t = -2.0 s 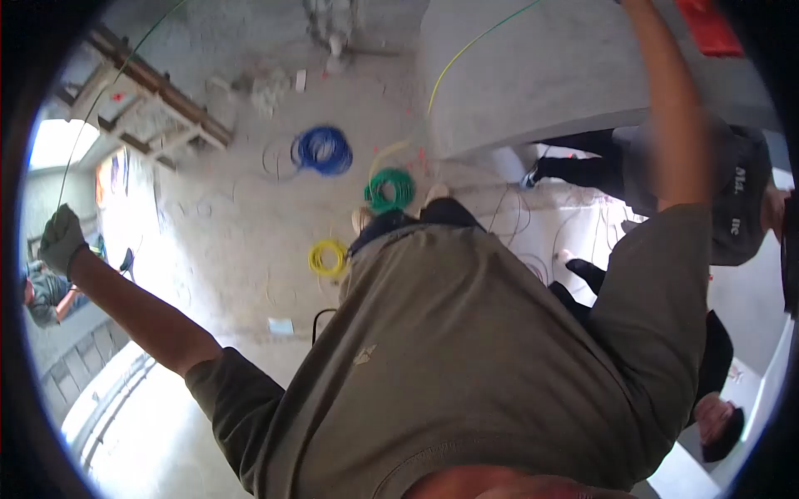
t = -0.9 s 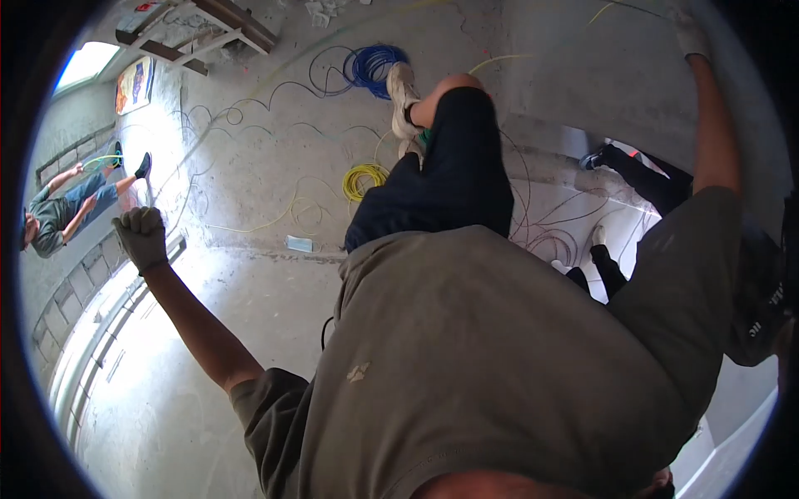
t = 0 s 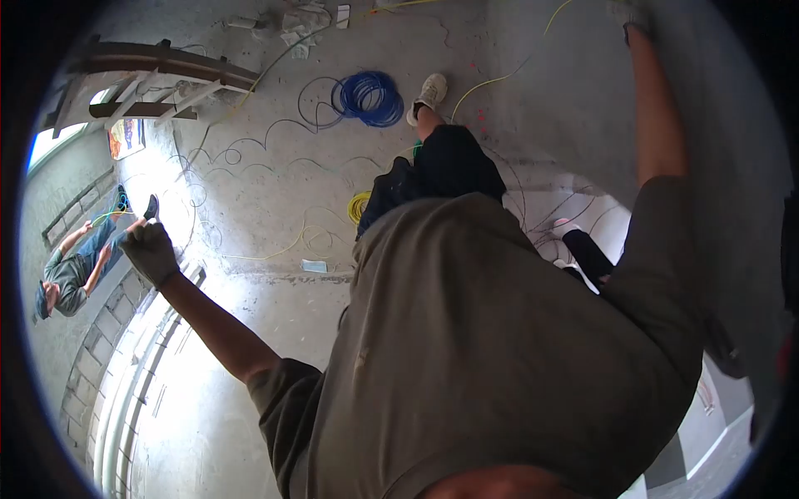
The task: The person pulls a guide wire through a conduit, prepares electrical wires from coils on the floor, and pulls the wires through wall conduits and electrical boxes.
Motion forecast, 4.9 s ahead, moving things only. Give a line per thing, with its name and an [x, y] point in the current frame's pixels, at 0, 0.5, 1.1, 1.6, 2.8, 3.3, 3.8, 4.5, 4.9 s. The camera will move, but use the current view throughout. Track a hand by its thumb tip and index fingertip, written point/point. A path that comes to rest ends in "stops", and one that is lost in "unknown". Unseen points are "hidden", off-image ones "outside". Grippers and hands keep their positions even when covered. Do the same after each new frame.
yellow-green wire: [381, 9] [363, 1] [299, 35] [281, 56] outside outside [324, 22] [332, 57] [353, 44]
left hand: [127, 236]/[139, 244] [129, 205]/[143, 202] [126, 159]/[137, 159] [133, 173]/[144, 172] [193, 223]/[209, 215] [162, 138]/[175, 133] [150, 162]/[159, 158] [183, 208]/[196, 197] [204, 198]/[214, 190]
right hand: outside/[620, 3] outside outside outside unknown

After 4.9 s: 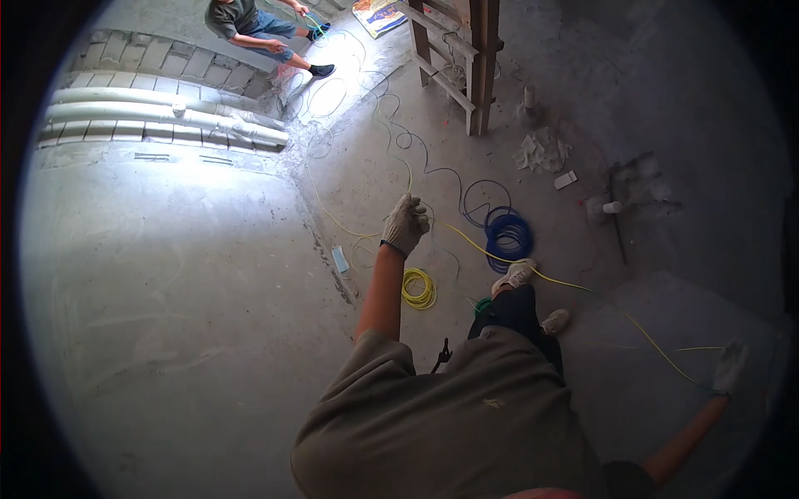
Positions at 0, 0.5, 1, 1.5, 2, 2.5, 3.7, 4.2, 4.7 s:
yellow-green wire: [574, 286] [581, 331] [692, 359] [606, 341] [577, 315] [581, 338] [559, 318] [601, 294] [589, 358]
left hand: [407, 194]/[416, 202] [411, 184]/[425, 190] [657, 289]/[665, 279] [560, 319]/[553, 317] [546, 300]/[540, 299] [573, 317]/[570, 311] [541, 309]/[538, 311] [535, 284]/[536, 283] [576, 331]/[578, 320]
right hand: [743, 353]/[744, 343] [737, 417]/[742, 395] unknown

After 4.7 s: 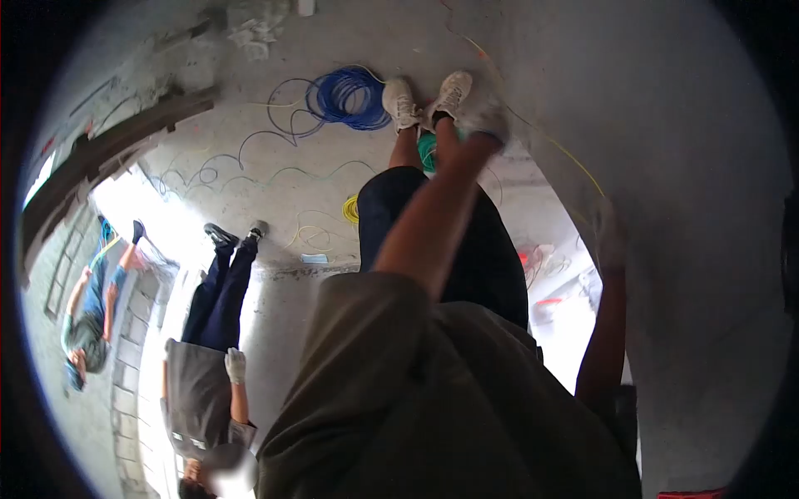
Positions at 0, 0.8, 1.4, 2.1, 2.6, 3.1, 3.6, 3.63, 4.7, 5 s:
yellow-green wire: [562, 150] [529, 106] [559, 110] [552, 118] [607, 153] [667, 411] hidden hidden hidden hidden
left hand: [511, 126]/[499, 107] [381, 241]/[375, 230] [375, 277]/[371, 265] [317, 281]/[319, 273] [329, 215]/[328, 199] [641, 386]/[662, 368] unknown
right hand: [595, 210]/[602, 200] [559, 138]/[565, 142] [579, 134]/[582, 141] [586, 145]/[590, 149] [640, 183]/[630, 196] [649, 453]/[661, 442] unknown

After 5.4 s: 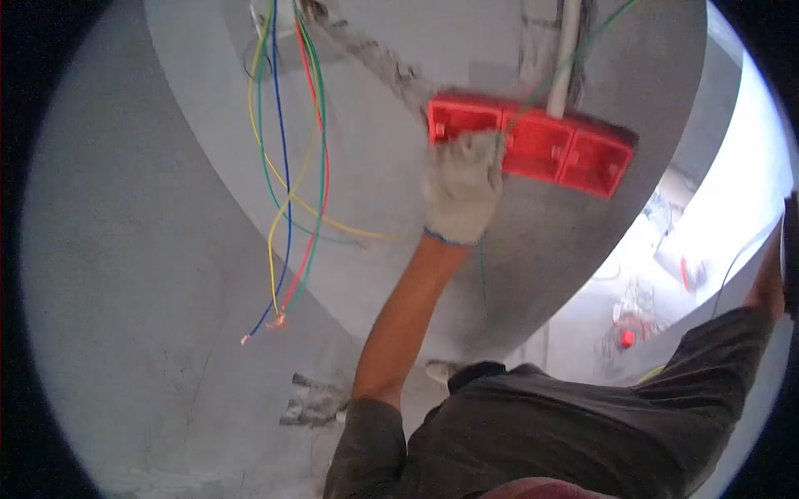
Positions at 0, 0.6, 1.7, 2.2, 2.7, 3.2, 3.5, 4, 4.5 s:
yellow-green wire: [556, 72] [516, 193] hidden [589, 180] [579, 167] [529, 165] [497, 132] [479, 128] [490, 129]
left hand: [494, 156]/[488, 140] [432, 110]/[434, 109] [480, 159]/[472, 149] [561, 136]/[558, 128] [549, 139]/[545, 132] [476, 119]/[471, 112] [433, 108]/[436, 106] [439, 113]/[438, 115] [464, 153]/[443, 147]

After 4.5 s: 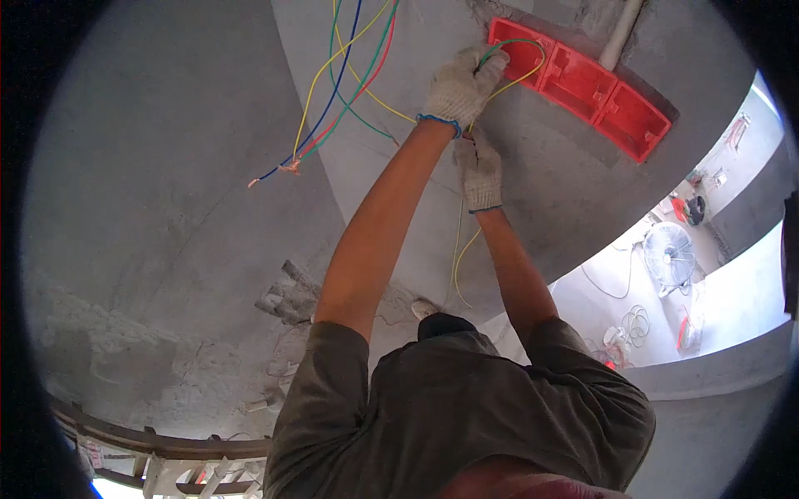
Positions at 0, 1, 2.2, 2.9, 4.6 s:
yellow-green wire: [541, 60] [499, 51] [475, 17] outside hidden
left hand: [509, 62]/[493, 59] [469, 97]/[470, 79] [469, 83]/[463, 69] outside unknown
right hand: [461, 141]/[463, 134] [466, 151]/[464, 147] [469, 136]/[467, 131] outside unknown

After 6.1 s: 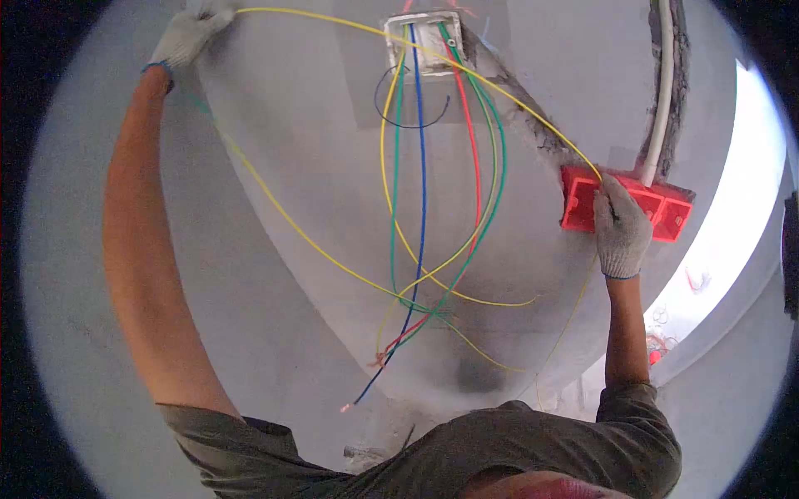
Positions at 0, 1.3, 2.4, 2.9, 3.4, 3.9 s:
yellow-green wire: [406, 41] [386, 20] [505, 370] [485, 403] [474, 418] [476, 407]
left hand: [230, 14]/[223, 11] [207, 27]/[201, 37] [496, 377]/[518, 358] [348, 327]/[350, 321] [225, 229]/[228, 226] [209, 237]/[216, 236]
right hand: [604, 196]/[609, 175] [507, 73]/[513, 55] [551, 232]/[544, 211] [589, 449]/[591, 438] outside outside

